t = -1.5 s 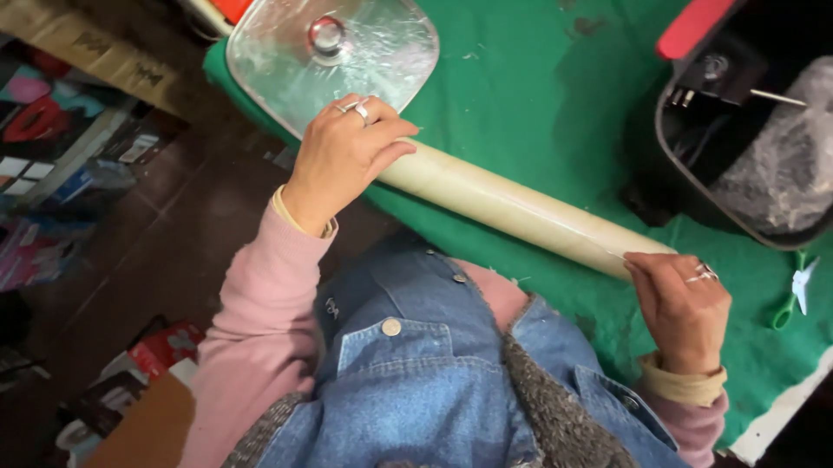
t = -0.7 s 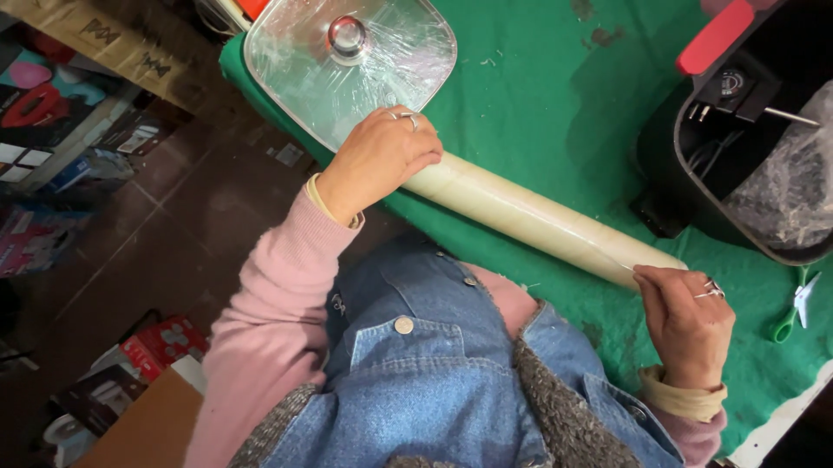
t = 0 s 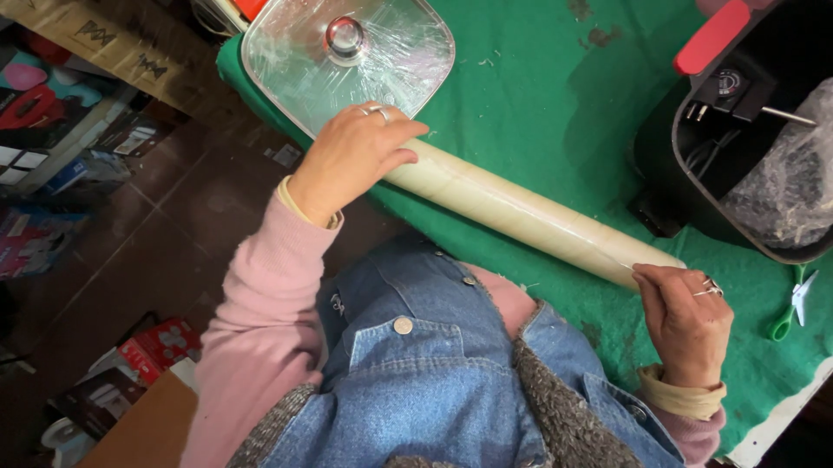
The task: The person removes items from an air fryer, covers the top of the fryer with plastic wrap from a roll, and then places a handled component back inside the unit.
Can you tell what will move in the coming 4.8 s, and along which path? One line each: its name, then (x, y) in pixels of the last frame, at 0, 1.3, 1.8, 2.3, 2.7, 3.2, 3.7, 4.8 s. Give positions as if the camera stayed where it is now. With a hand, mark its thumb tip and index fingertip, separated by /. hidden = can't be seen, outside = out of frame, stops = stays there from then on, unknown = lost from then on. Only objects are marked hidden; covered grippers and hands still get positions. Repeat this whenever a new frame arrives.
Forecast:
roll of plastic wrap: (527, 216) (530, 215) (534, 218) (536, 216) (535, 224) (545, 230) (550, 234) (541, 267)
left hand: (414, 157)/(418, 136) (404, 150)/(401, 146) (416, 179)/(421, 150) (414, 170)/(416, 165) (413, 182)/(418, 174) (409, 194)/(414, 188) (439, 153)/(438, 146) (440, 213)/(440, 208)
right hand: (642, 275)/(643, 275) (637, 274)/(643, 269) (638, 274)/(643, 270) (637, 277)/(643, 272) (640, 295)/(646, 286) (669, 351)/(670, 335) (707, 259)/(705, 248) (710, 239)/(742, 219)

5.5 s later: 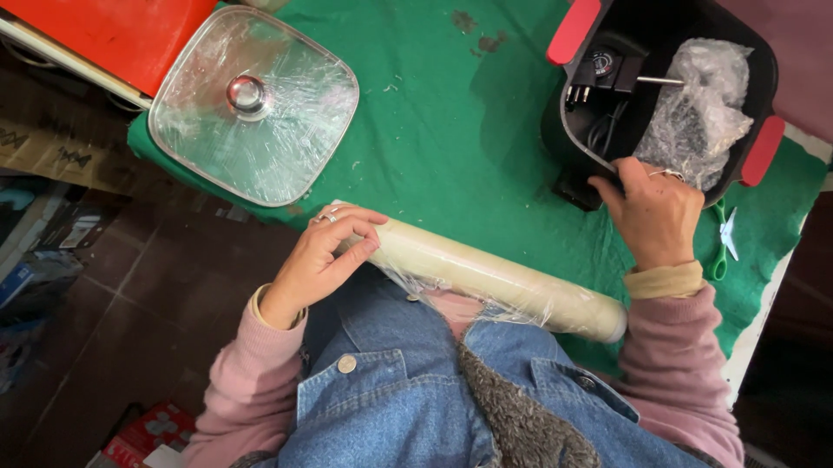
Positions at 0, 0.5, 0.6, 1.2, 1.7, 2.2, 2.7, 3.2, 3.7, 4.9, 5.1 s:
roll of plastic wrap: (476, 273) (476, 275) (475, 275) (473, 273) (480, 270) (475, 262) (452, 254) (449, 243) (462, 228) (483, 220) (487, 222)
black electric pot with red handles: (664, 94) (661, 95) (663, 98) (728, 151) (736, 164) (767, 189) stops
left hand: (374, 243)/(372, 240) (374, 243)/(372, 240) (373, 243)/(373, 240) (373, 243)/(373, 239) (382, 218)/(382, 212) (366, 199)/(363, 197) (335, 186)/(338, 185) (312, 181)/(310, 174) (311, 197)/(313, 190) (384, 25)/(385, 19) (367, 34)/(369, 27)
right hand: (593, 179)/(618, 175) (598, 187)/(629, 188) (599, 191)/(630, 192) (665, 239)/(696, 245) (662, 268)/(698, 248) (579, 324)/(601, 270) (556, 268)/(556, 249) (612, 261)/(608, 258) (652, 296)/(649, 299) (681, 189)/(689, 190) (706, 205)/(719, 201)

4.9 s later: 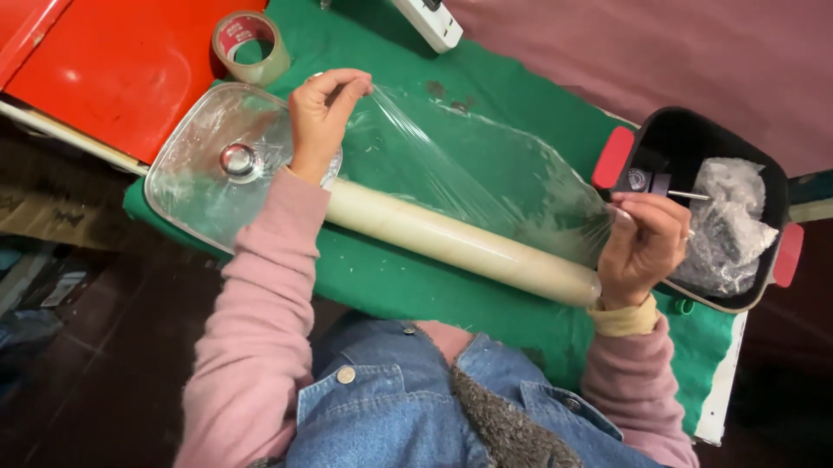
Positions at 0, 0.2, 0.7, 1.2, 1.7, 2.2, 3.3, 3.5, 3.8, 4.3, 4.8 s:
roll of plastic wrap: (458, 243) (462, 243) (461, 257) (456, 254) (451, 245) (443, 282) (440, 277) (440, 274) (439, 269) (438, 255) (452, 245)
left hand: (364, 83)/(365, 78) (350, 90)/(351, 84) (286, 229)/(288, 227) (290, 82)/(295, 81) (333, 186)/(335, 182) (328, 257)/(331, 250) (292, 59)/(298, 64) (298, 61)/(302, 65) (309, 75)/(313, 81) (356, 69)/(352, 75) (352, 73)/(345, 71)
right hand: (623, 205)/(629, 205) (644, 217)/(655, 213) (716, 315)/(721, 294) (723, 212)/(714, 209) (591, 275)/(589, 271) (586, 265)/(582, 263) (632, 106)/(623, 105) (603, 100)/(595, 96) (515, 114)/(511, 114) (538, 110)/(537, 112) (515, 114)/(530, 91)

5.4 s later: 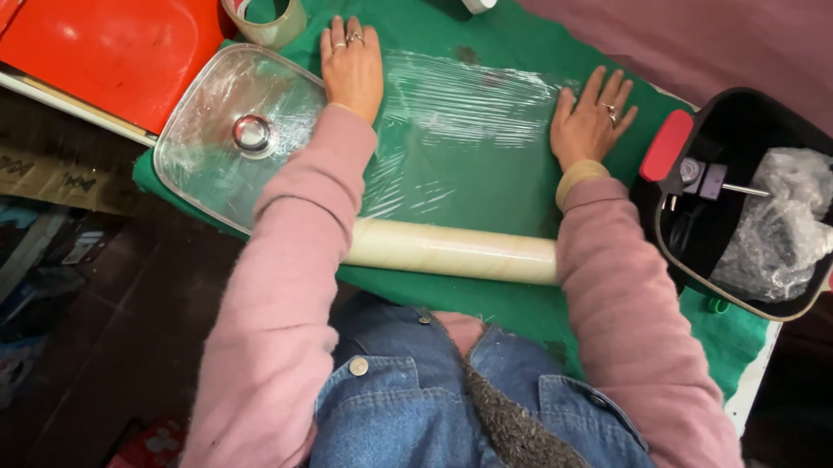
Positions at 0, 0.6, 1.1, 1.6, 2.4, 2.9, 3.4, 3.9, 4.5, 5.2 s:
black electric pot with red handles: (747, 203) (747, 203) (747, 203) (747, 203) (747, 203) (747, 203) (742, 211) (761, 200) (615, 125) (530, 121)
left hand: (368, 47)/(365, 30) (479, 165)/(469, 105) (474, 199)/(470, 127) (476, 183)/(469, 114) (472, 178)/(461, 104) (468, 172)/(449, 95) (465, 171)/(447, 96) (465, 169)/(445, 94) (461, 163)/(445, 92) (427, 119)/(437, 93)
right hand: (560, 93)/(600, 66) (572, 93)/(609, 65) (598, 101)/(661, 31) (550, 127)/(546, 94) (519, 103)/(569, 80) (535, 124)/(582, 70) (630, 245)/(671, 231) (671, 224)/(710, 265) (556, 190)/(617, 209) (469, 202)/(534, 230)

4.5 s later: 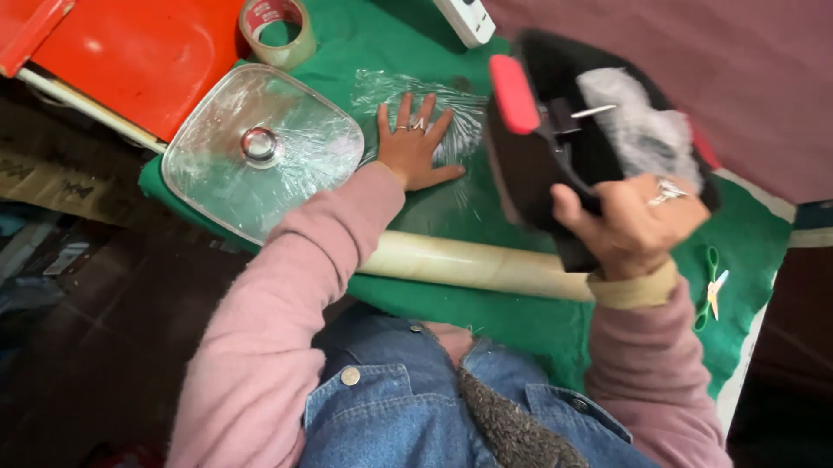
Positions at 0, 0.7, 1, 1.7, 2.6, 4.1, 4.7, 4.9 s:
roll of plastic wrap: (469, 263) (469, 263) (469, 263) (469, 263) (469, 263) (455, 268) (460, 275) (460, 278)
black electric pot with red handles: (601, 137) (523, 134) (515, 144) (479, 159) (515, 147) (523, 148) stops
left hand: (460, 174)/(446, 110) (429, 134)/(439, 111) (422, 130)/(431, 110) (407, 128)/(420, 112) (415, 135)/(424, 103) (335, 245)/(314, 211) (342, 245)/(319, 211) (343, 241)/(317, 206)
right hand: (554, 182)/(607, 199) (473, 196)/(534, 219) (487, 217)/(540, 227) (497, 281)/(528, 243) (545, 256)/(546, 218) (575, 315)/(607, 276) (582, 318)/(608, 283) (583, 315)/(606, 282)

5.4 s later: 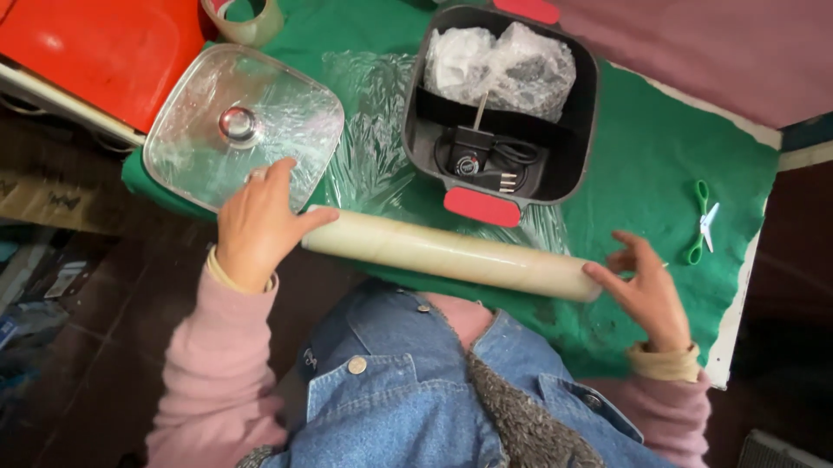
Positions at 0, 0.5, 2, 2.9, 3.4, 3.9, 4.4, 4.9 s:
black electric pot with red handles: (501, 107) (506, 120) (510, 109) (470, 140) (456, 141) (464, 140) stops
left hand: (333, 208)/(290, 158) (395, 165)/(394, 128) (408, 103)/(405, 63) (395, 103)/(399, 65) (387, 93)/(395, 63) (359, 58)/(367, 29) (360, 60)/(358, 25) (365, 57)/(365, 54)
right hand: (589, 269)/(618, 231) (582, 170)/(600, 130) (576, 152)/(578, 109) (556, 172)/(548, 125) (537, 175)/(534, 127) (578, 132)/(561, 123) (560, 87)/(584, 47) (559, 88)/(561, 80)

